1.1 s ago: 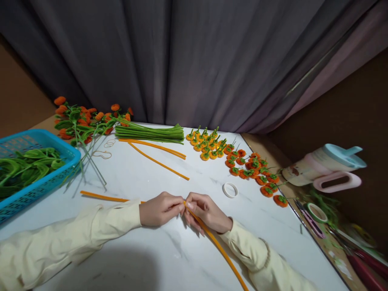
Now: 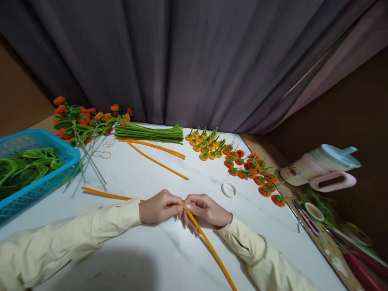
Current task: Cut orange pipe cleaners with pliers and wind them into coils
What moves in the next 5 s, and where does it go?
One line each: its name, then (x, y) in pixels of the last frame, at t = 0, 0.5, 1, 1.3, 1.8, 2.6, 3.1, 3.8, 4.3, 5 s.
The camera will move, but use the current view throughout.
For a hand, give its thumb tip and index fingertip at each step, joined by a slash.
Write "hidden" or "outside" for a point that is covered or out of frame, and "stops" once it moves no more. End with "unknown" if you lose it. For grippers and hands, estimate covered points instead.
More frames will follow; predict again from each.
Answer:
long orange pipe cleaner strand: (184, 205) (184, 207) (183, 208) (185, 204) (184, 201) (183, 200) (184, 199) stops
left hand: (182, 207)/(177, 219) (182, 210)/(178, 221) (183, 210)/(180, 221) (184, 205)/(177, 216) (182, 203)/(179, 214) (185, 201)/(177, 212) (183, 198)/(177, 208) stops

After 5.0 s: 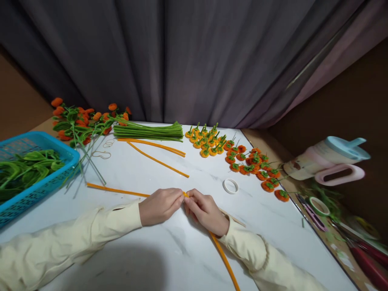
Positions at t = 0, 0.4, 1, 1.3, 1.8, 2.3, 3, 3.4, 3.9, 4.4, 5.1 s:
long orange pipe cleaner strand: (186, 195) (186, 191) (186, 193) (186, 192) (184, 197) (184, 205) (183, 198) (186, 201) (186, 202) (186, 199) (187, 205)
left hand: (183, 196)/(179, 206) (181, 194)/(186, 193) (176, 200)/(186, 195) (175, 200)/(185, 195) (174, 202)/(178, 204) (172, 208)/(174, 213) (178, 200)/(178, 203) (173, 204)/(177, 205) (171, 205)/(179, 207) (166, 202)/(177, 204) (167, 205)/(177, 210)
right hand: (184, 197)/(186, 205) (186, 193)/(183, 196) (187, 196)/(185, 197) (189, 197)/(185, 197) (192, 200)/(184, 201) (192, 203)/(183, 205) (189, 201)/(182, 199) (190, 200)/(183, 202) (196, 202)/(185, 205) (189, 201)/(185, 201) (189, 207)/(186, 215)

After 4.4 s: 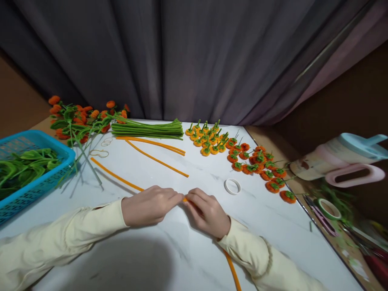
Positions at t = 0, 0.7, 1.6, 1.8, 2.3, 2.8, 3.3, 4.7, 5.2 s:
long orange pipe cleaner strand: (185, 200) (185, 207) (182, 206) (183, 206) (183, 206) (183, 206) (181, 205) stops
left hand: (164, 203)/(175, 206) (165, 206)/(175, 211) (179, 208)/(177, 214) (179, 208)/(179, 214) (181, 207)/(179, 216) (181, 207)/(178, 215) (179, 203)/(179, 209) (179, 207)/(175, 218) (178, 207)/(176, 217)
right hand: (188, 203)/(183, 202) (187, 210)/(184, 217) (184, 209)/(183, 212) (183, 209)/(183, 212) (184, 209)/(183, 213) (184, 210)/(183, 212) (183, 208)/(181, 213) (184, 207)/(183, 214) (183, 207)/(184, 215)

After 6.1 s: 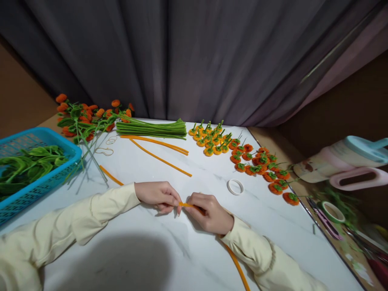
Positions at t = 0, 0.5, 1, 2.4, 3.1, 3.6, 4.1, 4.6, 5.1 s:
long orange pipe cleaner strand: (182, 205) (182, 205) (183, 205) (182, 206) (183, 202) (188, 203) (191, 205) (190, 211) (188, 214)
left hand: (182, 205)/(179, 215) (181, 207)/(180, 215) (184, 206)/(176, 215) (181, 207)/(182, 218) (183, 200)/(182, 216) (186, 203)/(185, 216) (182, 208)/(188, 211) (174, 215)/(183, 217) (173, 217)/(176, 224)
right hand: (187, 206)/(188, 214) (186, 206)/(187, 215) (186, 207)/(187, 215) (184, 205)/(184, 218) (186, 202)/(186, 215) (201, 204)/(193, 210) (203, 208)/(192, 199) (196, 215)/(193, 221) (195, 223)/(197, 230)

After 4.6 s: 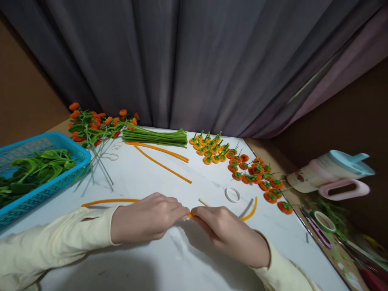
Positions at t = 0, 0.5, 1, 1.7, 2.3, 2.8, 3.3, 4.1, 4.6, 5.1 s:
long orange pipe cleaner strand: (190, 215) (188, 218) (188, 223) (186, 225) (188, 230) (188, 227) (187, 230) (188, 222) (187, 225) (188, 228)
left hand: (175, 218)/(184, 220) (174, 220)/(177, 227) (184, 225)/(175, 233) (181, 226)/(172, 234) (181, 234)/(181, 237) (181, 231)/(179, 233) (182, 233)/(171, 233) (184, 224)/(172, 220) (183, 226)/(171, 229) (185, 229)/(172, 230)
right hand: (196, 218)/(193, 225) (194, 227)/(196, 233) (195, 226)/(190, 233) (192, 228)/(188, 239) (197, 236)/(197, 245) (199, 232)/(199, 242) (195, 234)/(196, 243) (200, 228)/(201, 238) (198, 229)/(199, 240) (198, 233)/(199, 244)

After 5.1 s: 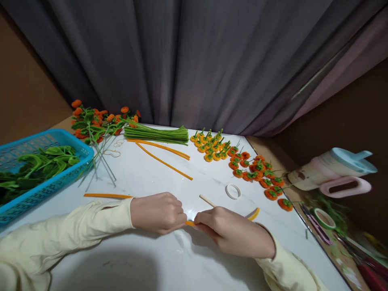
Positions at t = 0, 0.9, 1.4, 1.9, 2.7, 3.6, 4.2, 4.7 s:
left hand: (187, 223)/(174, 224) (189, 227)/(178, 224) (191, 238)/(177, 240) (197, 229)/(179, 240) (199, 235)/(184, 229) (193, 245)/(174, 241) (189, 236)/(182, 245) (188, 229)/(177, 240)
right hand: (199, 227)/(200, 237) (199, 228)/(200, 238) (199, 230)/(200, 239) (202, 230)/(196, 235) (203, 230)/(198, 236) (203, 234)/(196, 238) (207, 233)/(198, 237) (203, 229)/(196, 234)

